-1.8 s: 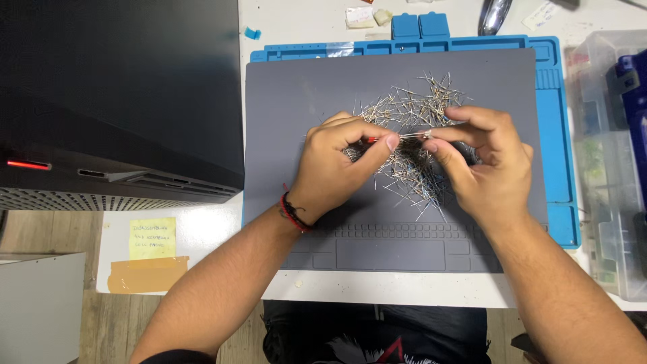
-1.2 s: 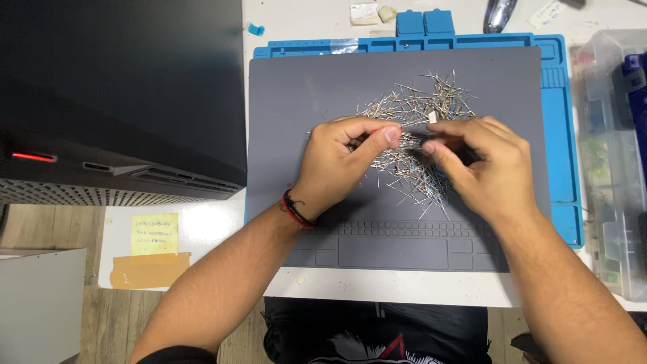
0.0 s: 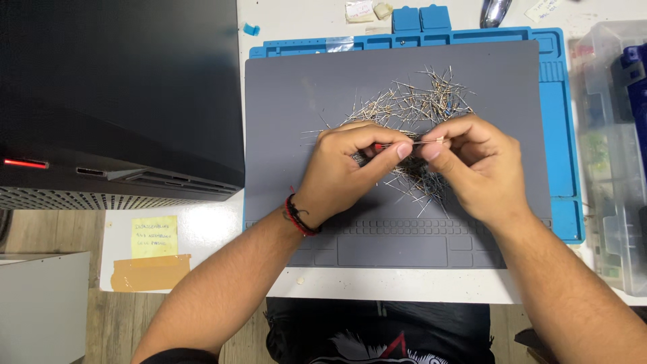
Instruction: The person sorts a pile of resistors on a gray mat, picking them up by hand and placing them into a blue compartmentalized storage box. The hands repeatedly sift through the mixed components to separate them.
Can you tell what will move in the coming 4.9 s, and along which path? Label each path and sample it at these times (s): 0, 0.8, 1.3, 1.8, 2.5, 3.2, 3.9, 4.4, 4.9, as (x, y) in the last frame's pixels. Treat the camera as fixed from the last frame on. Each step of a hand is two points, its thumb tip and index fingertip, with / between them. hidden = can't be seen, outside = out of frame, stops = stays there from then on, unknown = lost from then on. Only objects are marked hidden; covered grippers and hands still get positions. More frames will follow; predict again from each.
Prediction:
red LED with long leads: (378, 148) (380, 150) (379, 148) hidden hidden (460, 125) hidden hidden hidden
small white component with leads: (440, 140) (443, 136) (440, 140) (447, 142) (457, 146) (536, 101) hidden hidden hidden
left hand: (407, 148)/(410, 149) (411, 147)/(418, 142) (408, 145)/(413, 141) (411, 146)/(420, 141) (407, 150)/(415, 147) (400, 141)/(404, 137) (397, 140)/(400, 143) (393, 138)/(396, 139) (392, 139)/(395, 140)
right hand: (426, 147)/(428, 140) (429, 142)/(426, 144) (426, 148)/(425, 139) (433, 140)/(431, 142) (412, 156)/(419, 140) (487, 111)/(497, 116) outside outside outside

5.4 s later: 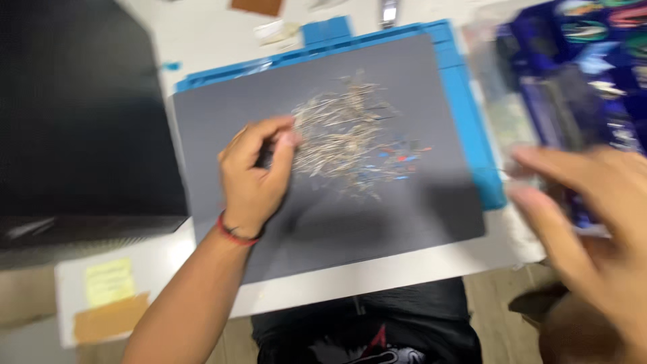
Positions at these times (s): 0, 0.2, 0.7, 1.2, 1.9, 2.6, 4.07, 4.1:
pile of resistors: (342, 136) (342, 136) (342, 136) (332, 130) (333, 126) (328, 126) stops
left hand: (287, 135)/(291, 123) (250, 137)/(252, 103) (230, 136)/(228, 97) (245, 131)/(255, 103) (325, 181)/(330, 161) (310, 168)/(291, 164) (312, 159)/(308, 158) (312, 158)/(308, 157)
right hand: (514, 191)/(518, 155) (397, 152)/(392, 129) (360, 169)/(357, 135) (353, 168)/(352, 148) (361, 148)/(364, 137) (338, 151)/(337, 143) (327, 133)/(320, 128) (328, 132)/(321, 127)

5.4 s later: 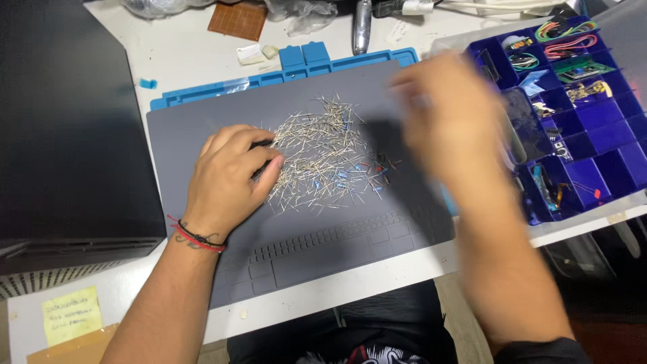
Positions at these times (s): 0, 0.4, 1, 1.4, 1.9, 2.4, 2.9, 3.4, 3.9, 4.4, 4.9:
pile of resistors: (318, 152) (318, 152) (314, 150) (304, 144) (309, 140) (306, 140) (306, 141) (307, 138) (308, 141) (316, 140) (316, 140)
left hand: (279, 157)/(277, 160) (281, 161)/(281, 162) (293, 173)/(291, 171) (319, 205)/(314, 198) (312, 194)/(299, 191) (320, 193)/(304, 208) (321, 207)/(308, 204) (319, 177)/(317, 174) (319, 167)/(320, 179) (309, 157)/(307, 157) (310, 162)/(305, 148)
right hand: (411, 93)/(399, 84) (520, 67)/(511, 57) (368, 119)/(370, 96) (398, 131)/(381, 131) (359, 177)/(359, 177) (341, 185)/(344, 179) (346, 162)/(353, 161) (353, 162)/(347, 167) (366, 148)/(360, 151) (354, 157)/(339, 164) (331, 156)/(326, 161)

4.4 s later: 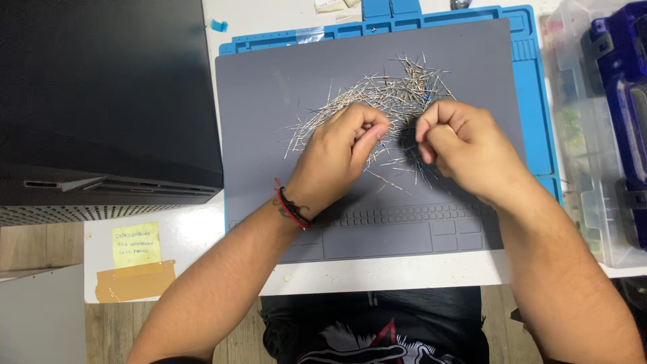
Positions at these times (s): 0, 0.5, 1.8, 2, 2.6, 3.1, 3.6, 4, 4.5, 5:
left hand: (383, 129)/(381, 128) (383, 134)/(381, 117) (383, 143)/(387, 130) (372, 133)/(377, 124) (332, 131)/(345, 133) (338, 139)/(344, 144) (367, 171)/(387, 161) (369, 159)/(346, 164) (354, 184)/(338, 186) (345, 185)/(333, 192)
right hand: (433, 135)/(415, 141) (407, 131)/(400, 136) outside (535, 194)/(512, 170) (365, 208)/(349, 193) (369, 209)/(365, 188) (480, 188)/(481, 174) (482, 164)/(479, 153) (470, 175)/(474, 167) (473, 173)/(474, 167)

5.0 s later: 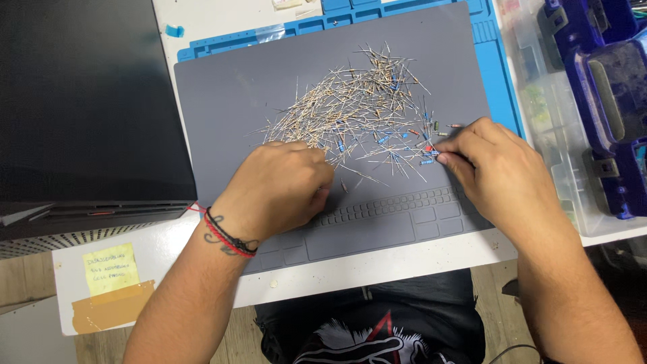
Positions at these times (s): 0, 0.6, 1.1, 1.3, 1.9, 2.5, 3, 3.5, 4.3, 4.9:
blue resistor: (434, 154) (440, 152) (440, 152) (437, 156) (396, 176) (355, 195) stops
pinkish-brown resistor: (456, 125) (456, 125) (456, 125) (456, 125) (456, 125) (456, 125) (456, 125) (453, 128) (446, 130) (356, 193)
left hand: (319, 183)/(307, 191) (349, 177)/(332, 198) (333, 178)/(331, 190) (341, 187)/(321, 188) (340, 192)/(325, 185) (338, 206)/(331, 198) (338, 202)/(330, 197) (348, 169)/(323, 175) (347, 158)/(326, 164) (336, 138)/(311, 152)
right hand: (444, 157)/(444, 151) (456, 160)/(456, 125) (444, 160)/(445, 152) (441, 163)/(449, 156) (442, 166)/(452, 154) (365, 200)/(369, 192) (373, 205)/(366, 186) (457, 137)/(458, 122) (448, 135)/(447, 124) (366, 206)/(369, 198)

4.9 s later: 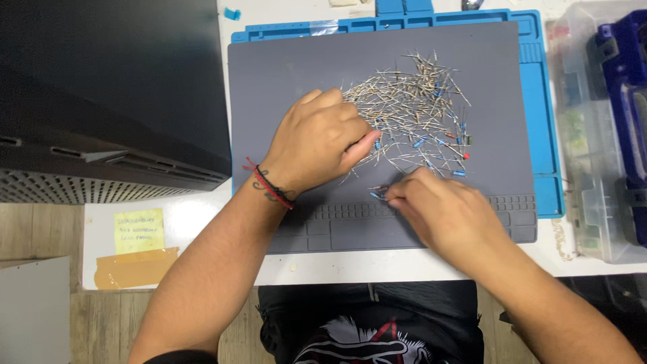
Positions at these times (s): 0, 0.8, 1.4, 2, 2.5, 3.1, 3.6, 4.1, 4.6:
small dark green component: (469, 140) (467, 140) (466, 141) (387, 200) stops
large blue resistor: (459, 173) (459, 173) (459, 173) (459, 173) (459, 173) (455, 171) (415, 190) (387, 190) (387, 190)
right hand: (394, 204)/(397, 196) (455, 162)/(457, 139) (468, 147)/(474, 139) (392, 202)/(396, 189) (494, 129)/(494, 128) (465, 172)/(472, 172) (423, 191)/(426, 189) (438, 173)/(436, 156) (478, 153)/(476, 148)

